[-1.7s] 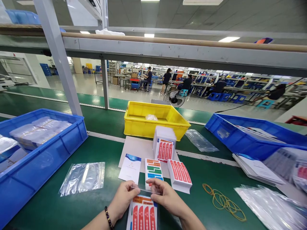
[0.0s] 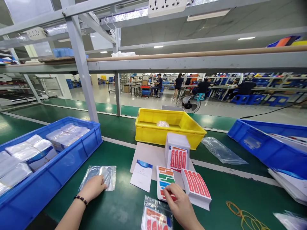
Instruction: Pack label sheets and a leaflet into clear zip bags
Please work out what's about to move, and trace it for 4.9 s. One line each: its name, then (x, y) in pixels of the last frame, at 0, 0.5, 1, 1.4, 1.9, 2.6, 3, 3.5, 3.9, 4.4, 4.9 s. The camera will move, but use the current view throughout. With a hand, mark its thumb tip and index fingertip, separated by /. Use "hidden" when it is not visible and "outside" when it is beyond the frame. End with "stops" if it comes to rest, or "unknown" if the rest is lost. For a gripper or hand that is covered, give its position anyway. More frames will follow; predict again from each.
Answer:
empty clear zip bag: (99, 178) (145, 209) (141, 208) (143, 212) (147, 208) (152, 217) (146, 217) (155, 219) (163, 220) (174, 223) (178, 224)
white leaflet with blue header: (142, 175) (142, 175) (142, 175) (142, 175) (142, 175) (142, 175) (143, 173) (149, 188) (156, 207) (157, 208) (149, 210)
multicolored label sheet: (166, 182) (166, 182) (166, 182) (166, 182) (166, 182) (166, 182) (166, 182) (166, 182) (168, 182) (167, 182) (164, 197)
left hand: (105, 184)/(102, 186) (143, 202)/(143, 213) (155, 189)/(153, 198) (154, 200)/(150, 204) (148, 183)/(150, 188) (154, 229)/outside (157, 205)/(157, 219) unknown
right hand: (164, 189)/(166, 197) (155, 197)/(148, 191) (155, 203)/(149, 192) (158, 196)/(161, 207) (159, 197)/(155, 201) (147, 190)/(142, 182) (152, 180)/(149, 177) (172, 172)/(169, 173) (171, 171)/(170, 170) (171, 171)/(170, 171) (175, 175)/(174, 183)

